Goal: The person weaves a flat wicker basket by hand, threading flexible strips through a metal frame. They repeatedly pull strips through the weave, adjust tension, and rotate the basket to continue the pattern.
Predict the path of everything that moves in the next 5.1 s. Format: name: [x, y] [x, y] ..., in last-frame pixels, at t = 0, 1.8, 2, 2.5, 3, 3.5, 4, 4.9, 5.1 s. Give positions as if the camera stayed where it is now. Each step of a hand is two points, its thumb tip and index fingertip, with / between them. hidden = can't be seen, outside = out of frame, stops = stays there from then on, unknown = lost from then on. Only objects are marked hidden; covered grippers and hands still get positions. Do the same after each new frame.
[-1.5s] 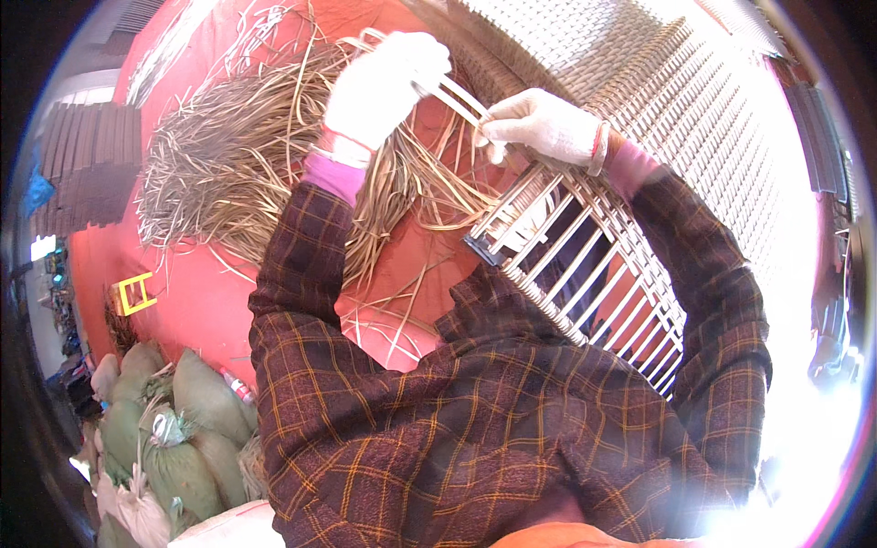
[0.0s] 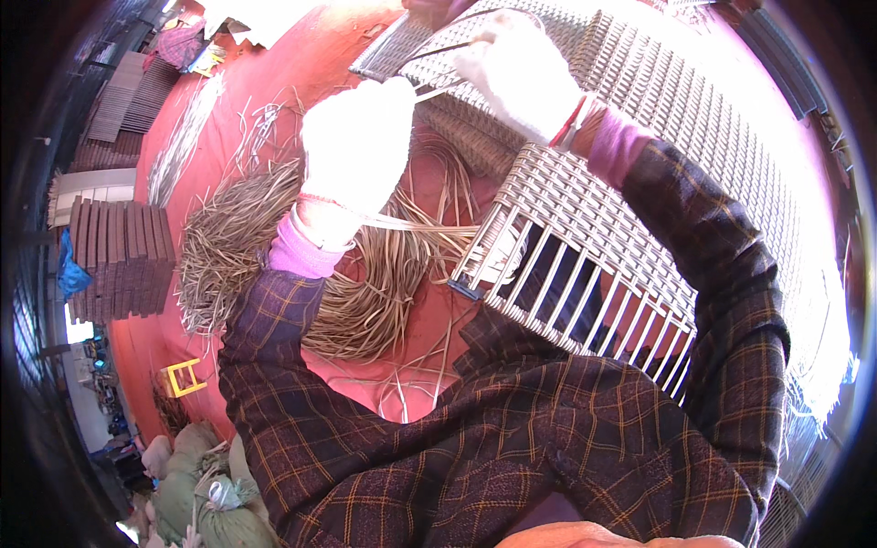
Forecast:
pair of flat wicker strips: [433, 85] [581, 104] [574, 104] [548, 132] [591, 121] [535, 107] [553, 152] [589, 150] [581, 153]
left hand: [398, 105]/[395, 105] [555, 121]/[567, 128] [463, 134]/[473, 137] [511, 103]/[538, 96] [553, 147]/[562, 144] [490, 142]/[502, 135] [497, 198]/[493, 194] [570, 167]/[579, 154] [548, 167]/[558, 162]
right hand: [464, 71]/[464, 60] [600, 89]/[601, 78] [664, 104]/[669, 94] [595, 113]/[606, 116] [628, 116]/[622, 104] [626, 138]/[616, 138] [623, 110]/[589, 102] [598, 161]/[590, 142] [629, 160]/[611, 152]

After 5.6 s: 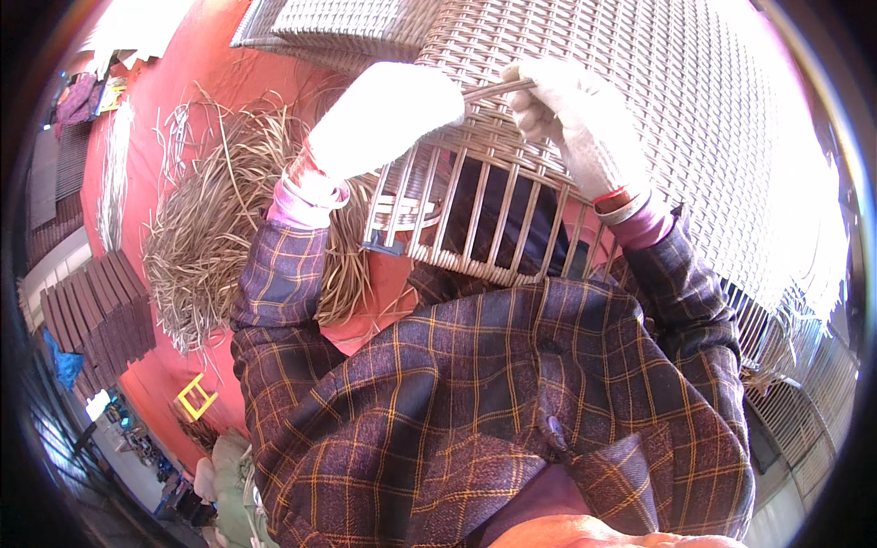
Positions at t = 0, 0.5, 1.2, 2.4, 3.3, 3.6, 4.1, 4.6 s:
pair of flat wicker strips: [485, 92] [473, 81] [375, 147] [394, 156] [441, 144] [458, 154] [453, 155] [479, 173]
left hand: [449, 119]/[453, 108] [437, 100]/[439, 90] [353, 157]/[360, 149] [394, 165]/[398, 164] [418, 163]/[432, 144] [420, 178]/[447, 151] [436, 158]/[448, 136] [451, 193]/[478, 168]
right hand: [540, 71]/[508, 77] [514, 76]/[494, 71] [422, 133]/[399, 121] [402, 157]/[383, 147] [479, 150]/[468, 131] [474, 167]/[467, 145] [459, 166]/[461, 155] [533, 202]/[526, 174]

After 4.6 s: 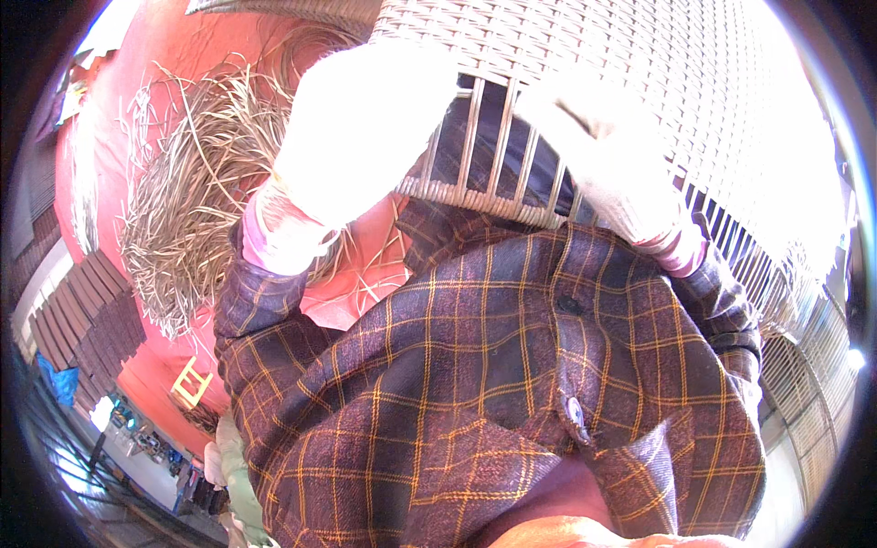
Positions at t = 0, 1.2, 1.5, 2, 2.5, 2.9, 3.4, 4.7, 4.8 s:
pair of flat wicker strips: [463, 92] [487, 114] [507, 112] [524, 123] [598, 146] [569, 136] [613, 160] [640, 167] [651, 175]
left hand: [429, 118]/[462, 85] [453, 129]/[477, 106] [466, 117]/[499, 86] [499, 131]/[503, 118] [547, 148]/[579, 135] [549, 135]/[564, 125] [604, 159]/[623, 147] [627, 174]/[638, 166] [639, 174]/[660, 167]
right hand: [534, 125]/[523, 93] [504, 128]/[492, 119] [540, 101]/[537, 122] [547, 145]/[524, 132] [623, 159]/[602, 154] [581, 150]/[569, 142] [649, 171]/[631, 158] [647, 189]/[634, 185] [661, 185]/[656, 196]

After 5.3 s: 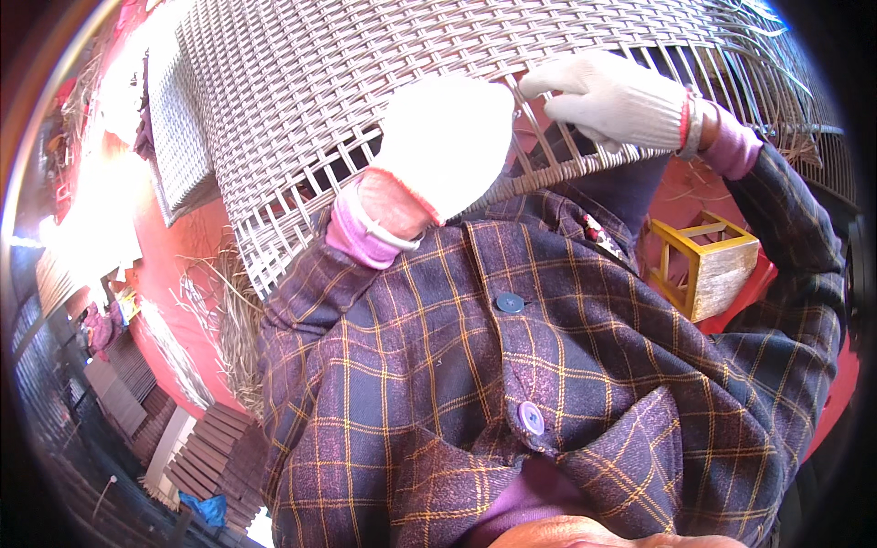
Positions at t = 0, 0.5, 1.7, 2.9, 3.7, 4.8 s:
pair of flat wicker strips: [518, 112] [531, 105] [626, 71] [633, 67] [693, 58] [737, 61]
left hand: [517, 135]/[505, 111] [506, 123]/[521, 101] [591, 94]/[594, 86] [621, 78]/[622, 70] [673, 61]/[675, 59] [719, 68]/[711, 72]
right hand: [553, 104]/[532, 106] [556, 103]/[571, 118] [652, 67]/[647, 81] [661, 72]/[630, 61] [711, 66]/[698, 69] [750, 62]/[748, 68]

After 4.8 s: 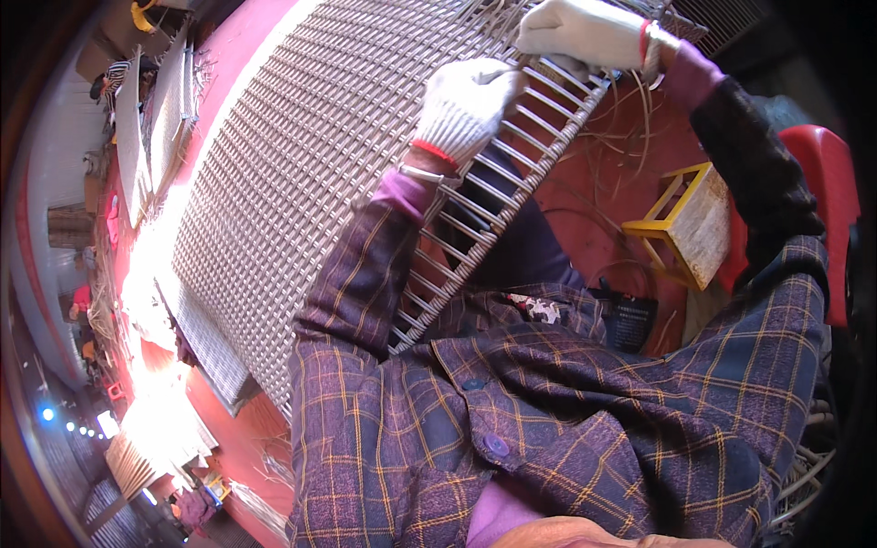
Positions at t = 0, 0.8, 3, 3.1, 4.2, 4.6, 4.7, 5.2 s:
pair of flat wicker strips: [522, 63] [521, 90] [498, 101] [499, 102] [445, 205] [450, 208] [448, 210] [352, 336]
left hand: [516, 88]/[518, 96] [491, 98]/[491, 95] [458, 260]/[458, 242] [458, 261]/[459, 242] [390, 307]/[383, 304] [389, 309]/[381, 300] [388, 309]/[381, 300] [284, 415]/[271, 409]
right hand: [526, 53]/[536, 57] [557, 54]/[567, 53] outside outside outside outside outside [411, 60]/[415, 57]

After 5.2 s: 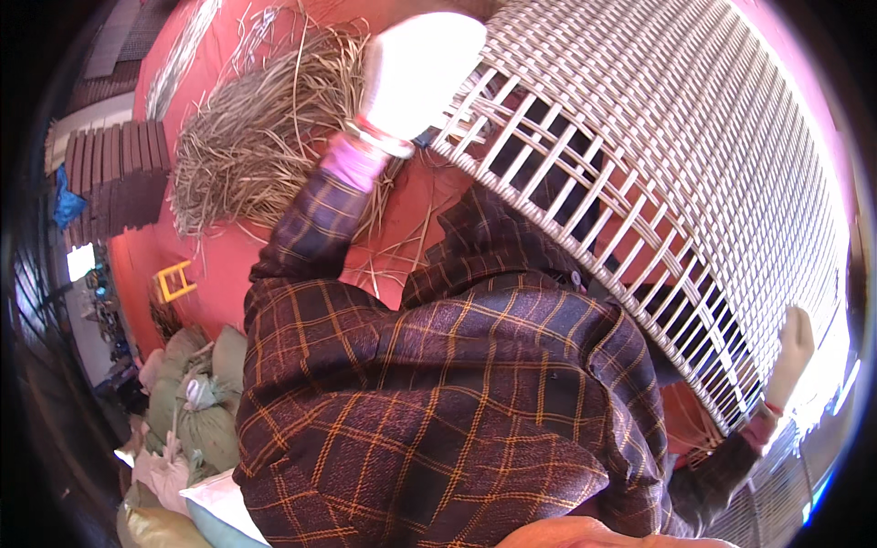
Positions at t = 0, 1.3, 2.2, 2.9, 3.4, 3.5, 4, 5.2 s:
pair of flat wicker strips: [637, 223] [497, 121] [497, 118] [531, 129] [556, 119] [552, 118] [559, 122] [569, 114]
left hand: [468, 58]/[480, 38] [458, 59]/[473, 67] [413, 2]/[440, 1] [448, 60]/[473, 49] [466, 77]/[483, 62] [462, 72]/[477, 57] [456, 87]/[470, 76] [466, 79]/[475, 61]
right hand: [790, 318]/[788, 312] [536, 145]/[525, 123] [534, 123]/[536, 127] [559, 138]/[567, 150] [611, 129]/[596, 144] [619, 127]/[599, 140] [644, 131]/[637, 166] [621, 132]/[608, 153]

